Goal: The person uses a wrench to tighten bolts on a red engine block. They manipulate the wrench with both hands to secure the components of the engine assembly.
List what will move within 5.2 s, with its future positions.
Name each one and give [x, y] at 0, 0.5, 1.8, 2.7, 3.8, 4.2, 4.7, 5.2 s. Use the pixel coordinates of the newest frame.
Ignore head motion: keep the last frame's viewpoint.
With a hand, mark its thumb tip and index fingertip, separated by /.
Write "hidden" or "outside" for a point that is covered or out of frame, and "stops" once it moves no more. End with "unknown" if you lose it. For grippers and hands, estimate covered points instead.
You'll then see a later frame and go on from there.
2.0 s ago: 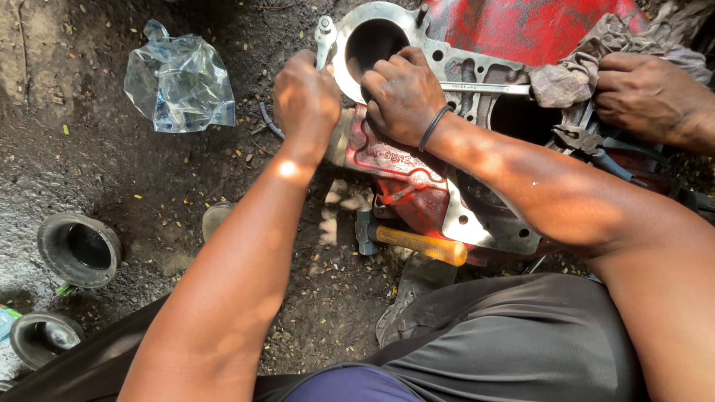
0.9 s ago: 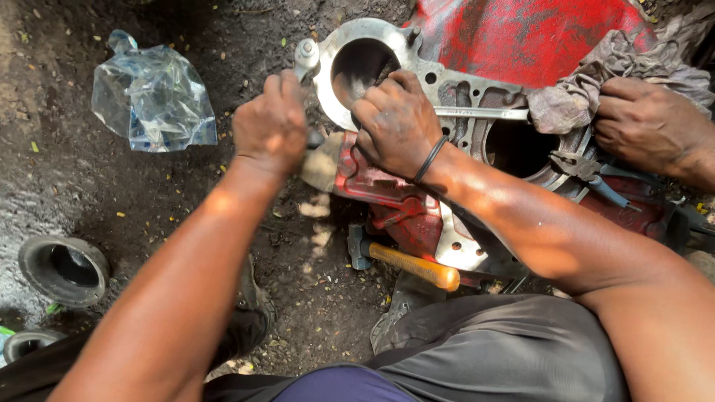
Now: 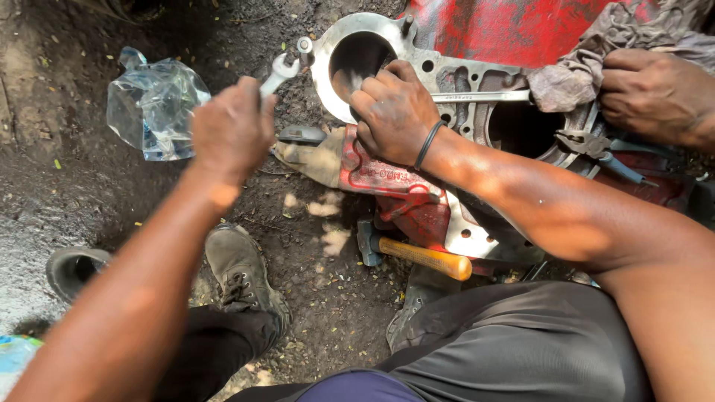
short silver open-end wrench: [269, 86] [301, 87] [332, 100] [318, 74] [288, 74] [274, 81] [263, 42] [256, 32]
left hand: [273, 92]/[252, 97] [307, 98]/[297, 112] [329, 89]/[331, 77] [338, 71]/[333, 80] [281, 83]/[274, 88] [249, 91]/[254, 90] [219, 8]/outside [227, 20]/[222, 9]

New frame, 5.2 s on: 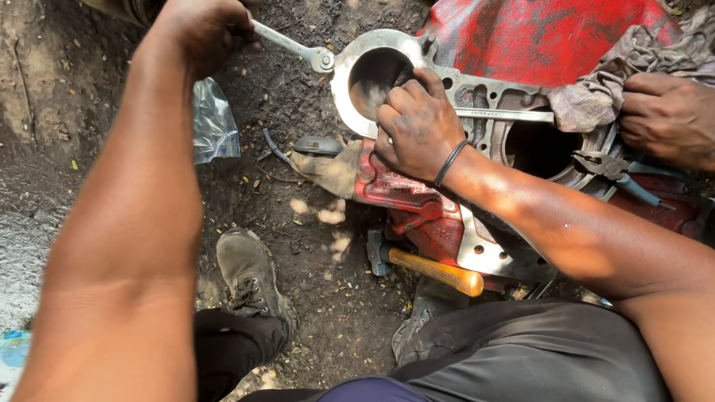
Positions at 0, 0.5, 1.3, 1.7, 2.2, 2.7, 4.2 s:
short silver open-end wrench: [279, 39] [276, 44] [290, 50] [296, 59] [304, 59] hidden [350, 90]
left hand: [253, 27]/[249, 17] [237, 28]/[244, 19] [242, 5]/[259, 18] [239, 10]/[254, 22] outside [411, 2]/[396, 3] [450, 148]/[418, 110]
right hand: [382, 132]/[393, 124] [383, 134]/[397, 128] [385, 137]/[397, 128] [384, 140]/[398, 130] [382, 143]/[393, 131] [382, 149]/[395, 133] [394, 176]/[384, 142]

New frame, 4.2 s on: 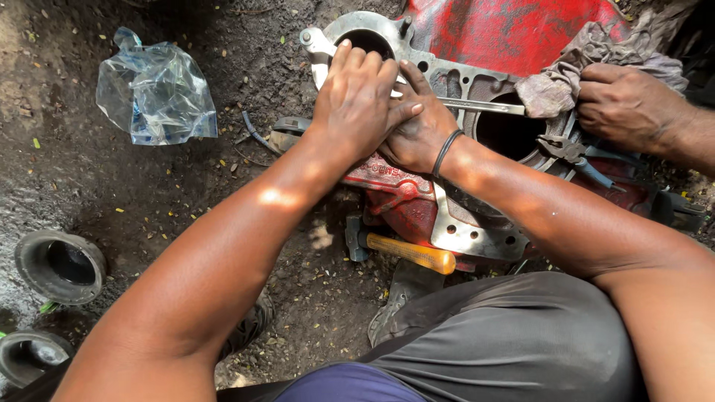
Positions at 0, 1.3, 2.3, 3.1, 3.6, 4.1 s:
short silver open-end wrench: [326, 48] [309, 64] [278, 60] [282, 52] [304, 34] [331, 11]
left hand: [422, 108]/[391, 70] [304, 126]/[304, 98] [237, 79]/[252, 76] [226, 41]/[247, 44] unknown
right hand: [370, 138]/[360, 106] [382, 123]/[384, 80] [379, 124]/[382, 82] [377, 125]/[378, 82] [376, 119]/[377, 78] [381, 120]/[383, 83]

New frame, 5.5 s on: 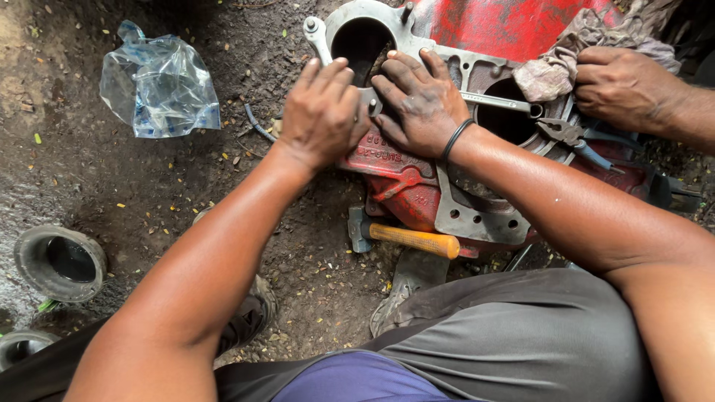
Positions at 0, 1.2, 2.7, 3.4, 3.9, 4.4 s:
short silver open-end wrench: [325, 58] [270, 50] [329, 10] [335, 50] [311, 71] [276, 51]
left hand: [363, 99]/[348, 91] [238, 59]/[238, 56] outside [398, 80]/[379, 79] [316, 100]/[306, 71] [256, 78]/[248, 53]

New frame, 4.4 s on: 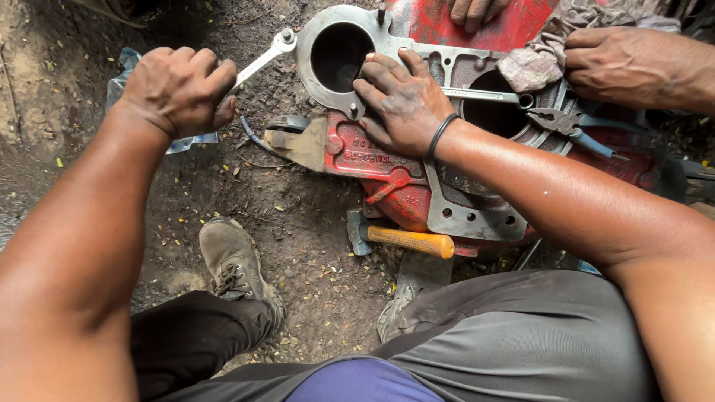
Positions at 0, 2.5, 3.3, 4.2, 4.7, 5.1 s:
short silver open-end wrench: [252, 68] [249, 101] stops
left hand: [234, 96]/[224, 72] [258, 120]/[259, 125] stops
right hand: [364, 124]/[360, 84] [272, 28]/[282, 23] [281, 37]/[274, 28] [272, 37]/[275, 24] [273, 35]/[278, 22] [271, 37]/[266, 20]

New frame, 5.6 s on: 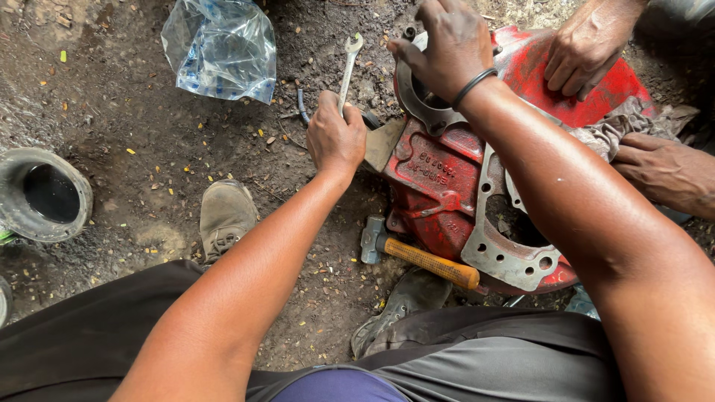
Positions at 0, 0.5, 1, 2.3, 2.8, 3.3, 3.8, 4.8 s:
short silver open-end wrench: [346, 80] [346, 79] [347, 81] [444, 39] [385, 84] [384, 78] [378, 77] [371, 45]
long silver ring wrench: hidden hidden hidden [527, 139] [527, 139] [527, 139] [526, 140] [533, 65]
left hand: [344, 106]/[342, 112] [346, 106]/[342, 112] [345, 107]/[341, 114] [424, 91]/[399, 26] [389, 63]/[395, 35] [386, 74]/[389, 82] [389, 71]/[401, 54] [393, 38]/[401, 32]
right hand: [399, 42]/[419, 25] [399, 38]/[421, 35] [403, 39]/[419, 27] [455, 45]/[451, 40] [385, 85]/[379, 82] [415, 116]/[419, 103] [523, 146]/[529, 139] [528, 83]/[524, 65]

